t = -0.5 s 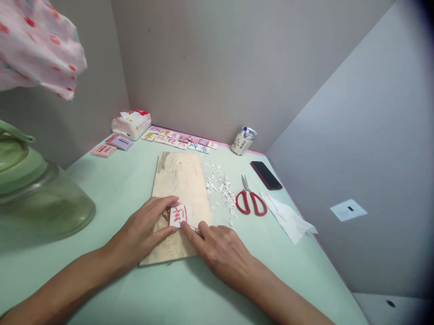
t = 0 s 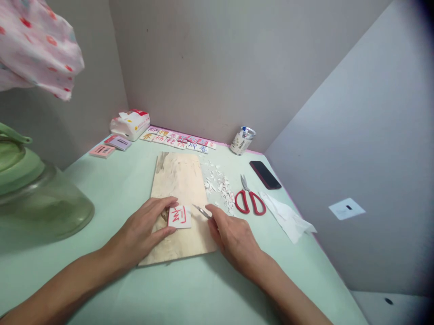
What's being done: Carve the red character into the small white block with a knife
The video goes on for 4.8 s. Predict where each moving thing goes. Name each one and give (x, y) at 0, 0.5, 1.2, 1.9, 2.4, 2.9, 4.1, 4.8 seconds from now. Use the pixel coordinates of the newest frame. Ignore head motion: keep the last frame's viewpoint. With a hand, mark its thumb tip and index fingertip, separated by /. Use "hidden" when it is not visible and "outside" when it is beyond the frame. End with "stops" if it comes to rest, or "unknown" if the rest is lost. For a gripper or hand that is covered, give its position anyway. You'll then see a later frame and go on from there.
slim metal carving knife: (205, 213) (199, 224) (197, 223) (196, 222) (193, 235) (195, 226) stops
right hand: (215, 220)/(204, 211) (211, 221)/(204, 227) (212, 221)/(209, 230) (203, 221)/(197, 227) (206, 232)/(201, 235) (212, 223)/(203, 229) (211, 228)/(207, 239) (210, 225)/(205, 233)

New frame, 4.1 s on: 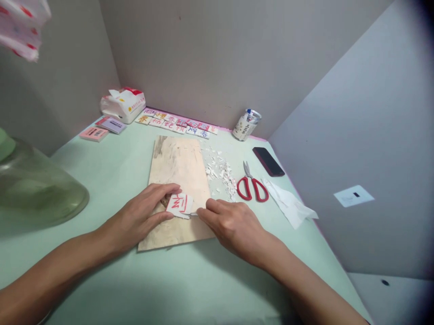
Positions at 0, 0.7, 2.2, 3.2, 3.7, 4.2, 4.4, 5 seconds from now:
small white block with red character: (180, 204) (180, 205) (180, 205) (191, 188) (186, 184) (185, 191) stops
slim metal carving knife: (195, 214) (195, 213) (200, 219) (212, 179) (211, 182) (218, 186) stops
left hand: (173, 208)/(179, 190) (173, 209)/(180, 189) (172, 209)/(179, 189) (171, 200)/(172, 171) (183, 190)/(187, 167) (182, 203)/(185, 172) stops
right hand: (213, 214)/(209, 225) (212, 211)/(206, 219) (209, 216)/(203, 220) (200, 188)/(198, 184) (194, 187)/(200, 188) (199, 200)/(198, 191) (201, 200)/(200, 191) (201, 202)/(202, 193)

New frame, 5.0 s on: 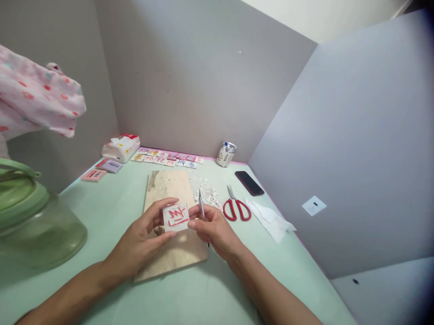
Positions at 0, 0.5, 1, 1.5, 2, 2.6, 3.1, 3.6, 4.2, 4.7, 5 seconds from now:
small white block with red character: (176, 217) (175, 215) (176, 217) (176, 221) (174, 223) (168, 226) stops
slim metal carving knife: (202, 209) (199, 211) (198, 212) (197, 217) (191, 219) (197, 216) (184, 234) (184, 235) (182, 234) (202, 225) (183, 236)
left hand: (175, 226)/(177, 202) (178, 225)/(176, 202) (177, 226)/(176, 207) (176, 231)/(178, 207) (178, 228)/(178, 211) (170, 232)/(164, 227) stops
right hand: (188, 224)/(189, 217) (185, 227)/(183, 219) (185, 225)/(185, 223) (183, 236)/(186, 231) (181, 238)/(186, 233) (201, 219)/(190, 217) (197, 245)/(186, 240) (197, 244)/(187, 239) (198, 245)/(188, 243) (209, 228)/(201, 224) (195, 249)/(186, 243)

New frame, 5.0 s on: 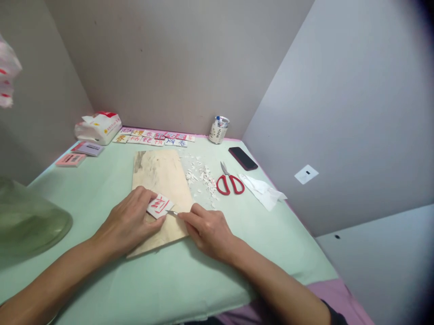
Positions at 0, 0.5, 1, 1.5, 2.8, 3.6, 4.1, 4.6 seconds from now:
slim metal carving knife: (175, 213) (176, 211) (178, 208) (178, 208) (188, 214) stops
left hand: (162, 212)/(156, 204) (163, 213)/(156, 204) (162, 213)/(155, 205) (162, 213)/(155, 204) (163, 216)/(167, 198) stops
right hand: (188, 223)/(179, 219) (190, 218)/(182, 217) (190, 216)/(184, 217) (191, 214)/(184, 215) (193, 217)/(187, 214) (195, 210)/(191, 213) (198, 209)/(195, 216) (200, 209)/(198, 217)

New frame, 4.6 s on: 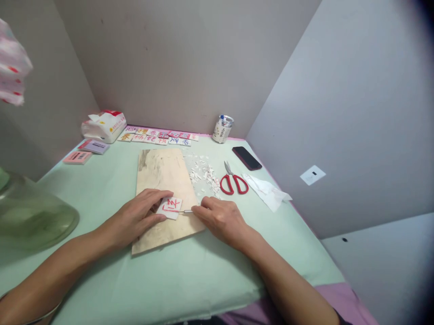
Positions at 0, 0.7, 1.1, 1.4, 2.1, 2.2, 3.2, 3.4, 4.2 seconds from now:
right hand: (204, 208)/(202, 216) (202, 210)/(201, 218) (200, 209)/(198, 217) (199, 217)/(196, 220) (202, 212)/(197, 216) (202, 210)/(197, 216) (200, 210)/(197, 220) (197, 209)/(198, 219) (196, 206)/(195, 216)

